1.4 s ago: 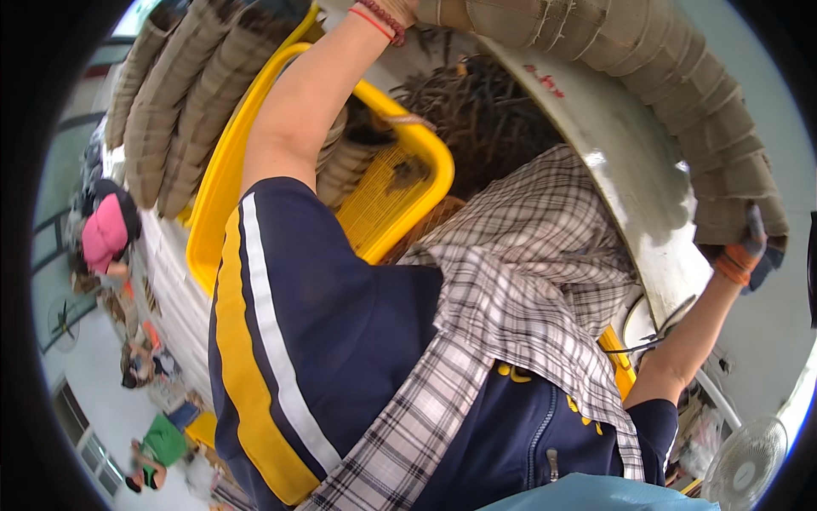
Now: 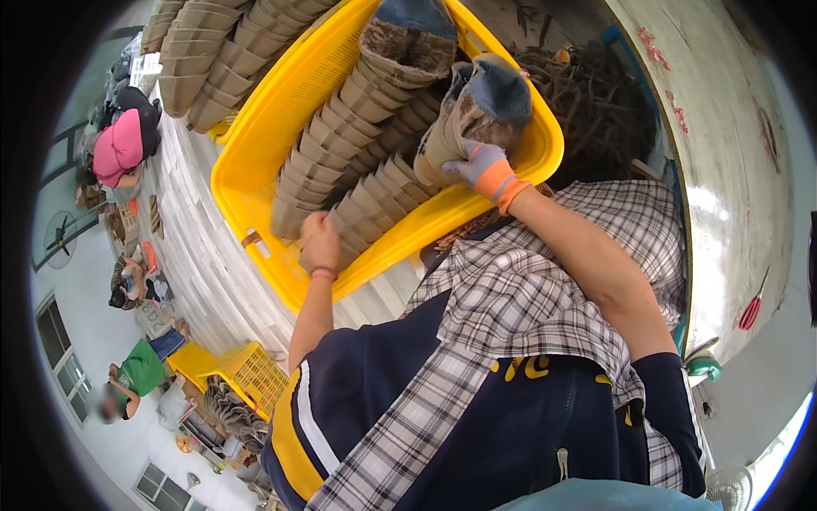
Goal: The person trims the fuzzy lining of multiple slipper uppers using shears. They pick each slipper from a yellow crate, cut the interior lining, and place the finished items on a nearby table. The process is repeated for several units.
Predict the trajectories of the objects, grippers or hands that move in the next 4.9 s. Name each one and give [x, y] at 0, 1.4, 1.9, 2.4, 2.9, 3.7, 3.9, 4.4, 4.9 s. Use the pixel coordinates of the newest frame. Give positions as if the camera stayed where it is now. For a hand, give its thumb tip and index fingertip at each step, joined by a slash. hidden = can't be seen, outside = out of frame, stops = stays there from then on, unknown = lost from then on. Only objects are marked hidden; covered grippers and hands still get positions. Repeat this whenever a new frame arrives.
long stack of tan slipper uppers: [373, 208] [365, 213] [372, 192] [363, 216] [365, 215] [359, 209] [357, 203] [359, 198] [377, 182]
small bunch of fur-lined slipper uppers: [475, 118] [544, 117] [520, 104] [471, 107] [476, 103] [480, 105] [479, 102] [473, 119] [477, 113]
left hand: [332, 215]/[329, 216] [462, 173]/[471, 159] [446, 186]/[452, 174] [435, 186]/[433, 164] [461, 160]/[465, 150] [447, 174]/[446, 170] [422, 176]/[420, 162] [430, 173]/[424, 155] [471, 177]/[484, 167]
right hand: [445, 165]/[452, 147] [521, 183]/[528, 163] [481, 178]/[489, 166] [468, 161]/[461, 153] [482, 158]/[481, 152] [488, 161]/[484, 157] [481, 156]/[478, 152] [465, 176]/[462, 157] [496, 128]/[494, 112]

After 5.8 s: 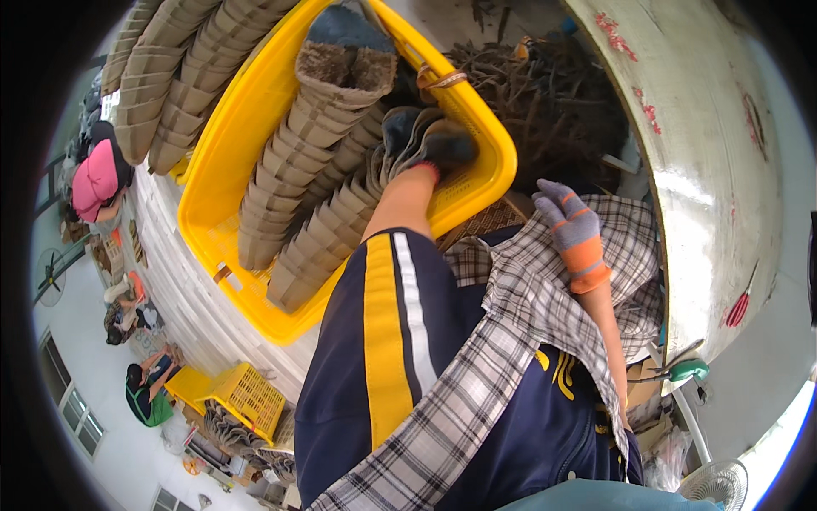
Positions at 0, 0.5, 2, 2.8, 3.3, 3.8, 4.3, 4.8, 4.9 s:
long stack of tan slipper uppers: [338, 227] [345, 196] hidden hidden hidden hidden hidden hidden hidden
thick stack of tan slipper uppers: hidden hidden [555, 425] [555, 425] [550, 411] [549, 408] [559, 419] [641, 428] [688, 420]
left hand: [471, 146]/[468, 140] [454, 178]/[462, 171] [600, 351]/[602, 341] [592, 372]/[593, 363] [585, 349]/[596, 342] [573, 359]/[577, 344] [571, 365]/[571, 349] [656, 371]/[657, 368] [704, 319]/[705, 314]
right hand: [542, 202]/[540, 184] [533, 206]/[535, 187] [449, 390]/[432, 386] [496, 430]/[485, 427] [491, 419]/[476, 424] [504, 426]/[489, 429] [517, 443]/[509, 446] [560, 499]/[569, 499] [616, 498]/[625, 492]

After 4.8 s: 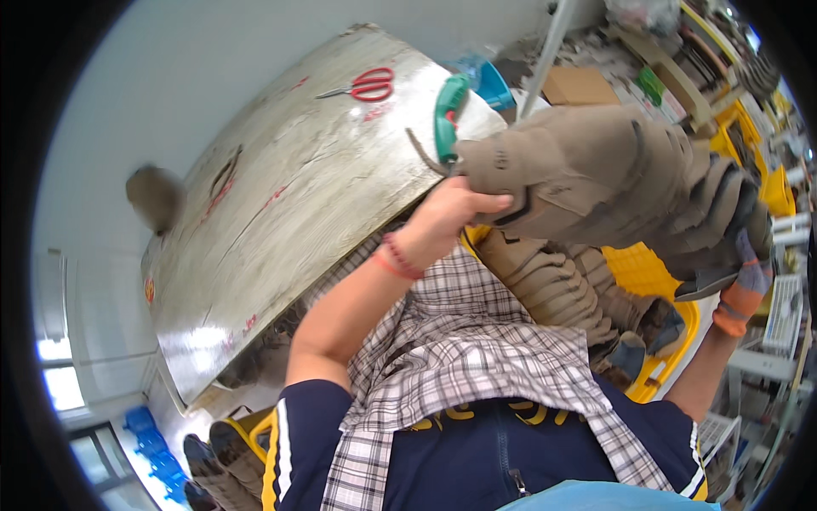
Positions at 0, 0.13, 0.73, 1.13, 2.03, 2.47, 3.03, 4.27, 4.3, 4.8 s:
thick stack of tan slipper uppers: [613, 179] [543, 132] [266, 190] [273, 195] stops
small bunch of fur-lined slipper uppers: [619, 358] [619, 358] hidden hidden [623, 357] [617, 367] [603, 262] [408, 179] [406, 180] [368, 174]
left hand: [510, 196]/[515, 181] [377, 194]/[387, 172] [204, 313]/[209, 309] [204, 332]/[207, 324] [254, 334]/[255, 325] [262, 323]/[263, 313] [528, 305]/[535, 263] [326, 267]/[343, 227] [325, 268]/[341, 228] [287, 272]/[298, 238]
right hand: [746, 250]/[747, 229] [740, 171]/[729, 148] [369, 35]/[368, 64] [487, 78]/[492, 66] [611, 349]/[617, 366] [590, 374]/[591, 377] [609, 294]/[602, 277] [570, 310]/[550, 306] [569, 311]/[551, 305] [569, 317]/[562, 307]

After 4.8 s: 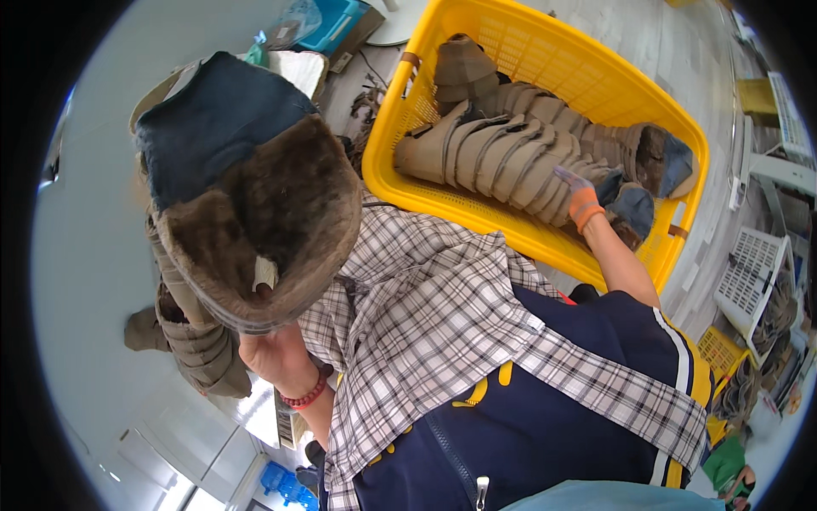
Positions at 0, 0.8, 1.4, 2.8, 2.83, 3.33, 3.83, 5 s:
small bunch of fur-lined slipper uppers: [249, 194] [196, 347] [191, 335] [193, 299] stops
short stack of tan slipper uppers: [555, 175] [606, 104] [219, 183] [180, 162] stops
medium stack of tan slipper uppers: [460, 151] [460, 151] [460, 151] [482, 134] [485, 134] [491, 82] [198, 222] [117, 260]
left hand: [248, 331]/[237, 296] [241, 417]/[226, 399] [240, 383]/[224, 375] [248, 356]/[242, 352] [247, 349]/[241, 345] [455, 171]/[416, 116] [291, 326]/[260, 317] [198, 383]/[194, 378]
right hand: [568, 174]/[557, 165] [621, 113]/[625, 96] [216, 209]/[229, 170] [521, 129]/[512, 127] [523, 132]/[513, 129] [573, 103]/[554, 98] [333, 73]/[291, 56] [602, 88]/[579, 90]

